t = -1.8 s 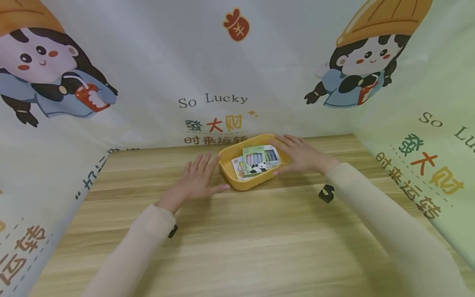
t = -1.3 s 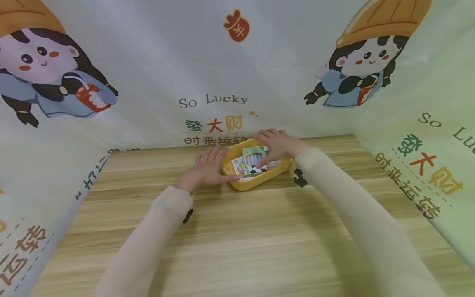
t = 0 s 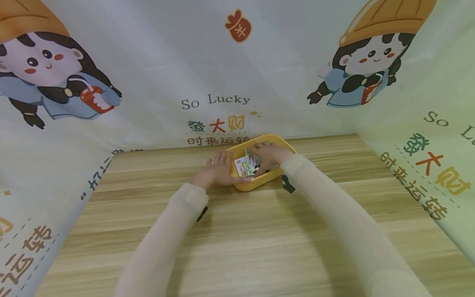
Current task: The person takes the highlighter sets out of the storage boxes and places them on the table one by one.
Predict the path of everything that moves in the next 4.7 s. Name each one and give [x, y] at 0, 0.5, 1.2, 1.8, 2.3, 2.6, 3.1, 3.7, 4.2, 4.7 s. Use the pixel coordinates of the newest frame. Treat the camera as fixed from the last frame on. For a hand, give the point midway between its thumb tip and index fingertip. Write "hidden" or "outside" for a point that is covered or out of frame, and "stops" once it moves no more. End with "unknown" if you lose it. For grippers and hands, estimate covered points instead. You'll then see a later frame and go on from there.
green panda highlighter box: [256, 162] [256, 162] [257, 163] [259, 153] [261, 149] [262, 150] [266, 156] [269, 170] [270, 179] [270, 189]

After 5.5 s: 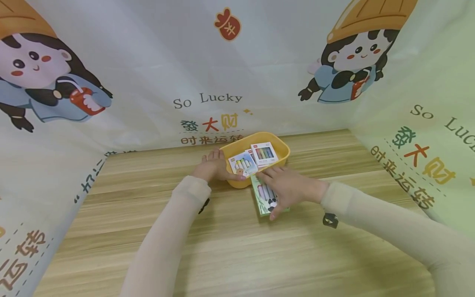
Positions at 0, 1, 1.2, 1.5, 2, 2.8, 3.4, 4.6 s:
green panda highlighter box: [268, 195] [270, 203] [270, 204] [268, 205] [264, 210] [258, 216] [257, 221] [257, 222]
right hand: [255, 191] [257, 200] [257, 201] [256, 202] [251, 206] [245, 214] [243, 217] [243, 178]

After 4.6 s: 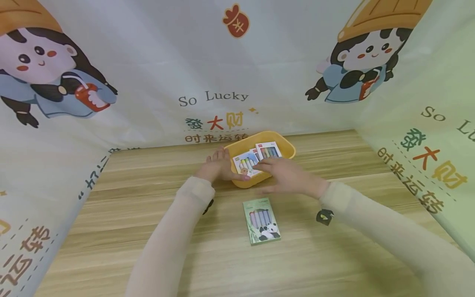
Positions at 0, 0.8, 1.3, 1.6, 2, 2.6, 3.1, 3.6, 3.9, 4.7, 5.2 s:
right hand: [249, 178] [245, 159] [242, 163] [240, 163] [238, 165] stops

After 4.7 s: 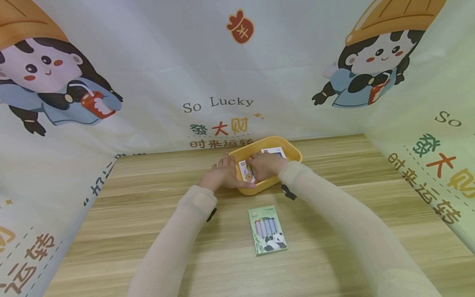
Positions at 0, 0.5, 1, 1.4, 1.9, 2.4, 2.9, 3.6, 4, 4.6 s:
white and blue bear highlighter box: [251, 171] [251, 170] [253, 164] [255, 161] [259, 160] [264, 159] [269, 161] [275, 164] [280, 167] [287, 171]
right hand: [242, 171] [242, 172] [241, 166] [244, 162] [247, 160] [253, 159] [258, 161] [263, 164] [267, 167] [272, 170]

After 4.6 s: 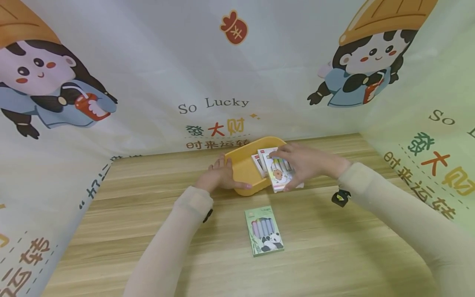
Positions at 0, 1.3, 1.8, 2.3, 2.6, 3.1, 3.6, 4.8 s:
white and blue bear highlighter box: [283, 171] [291, 192] [292, 197] [293, 207] [293, 209] [293, 211] [292, 218] [292, 225]
right hand: [268, 170] [278, 188] [279, 193] [279, 203] [279, 204] [279, 207] [279, 213] [277, 220]

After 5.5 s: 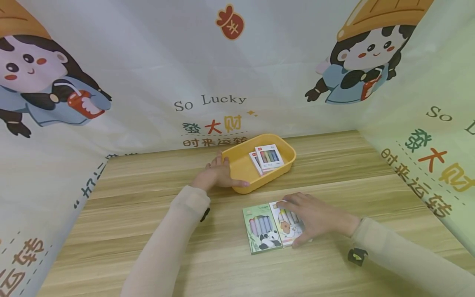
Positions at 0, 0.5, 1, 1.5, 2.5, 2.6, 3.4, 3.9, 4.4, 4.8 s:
right hand: [275, 218] [275, 219] [275, 218] [275, 193] [266, 171] [266, 169] [259, 155] [256, 153] [253, 153] [252, 157]

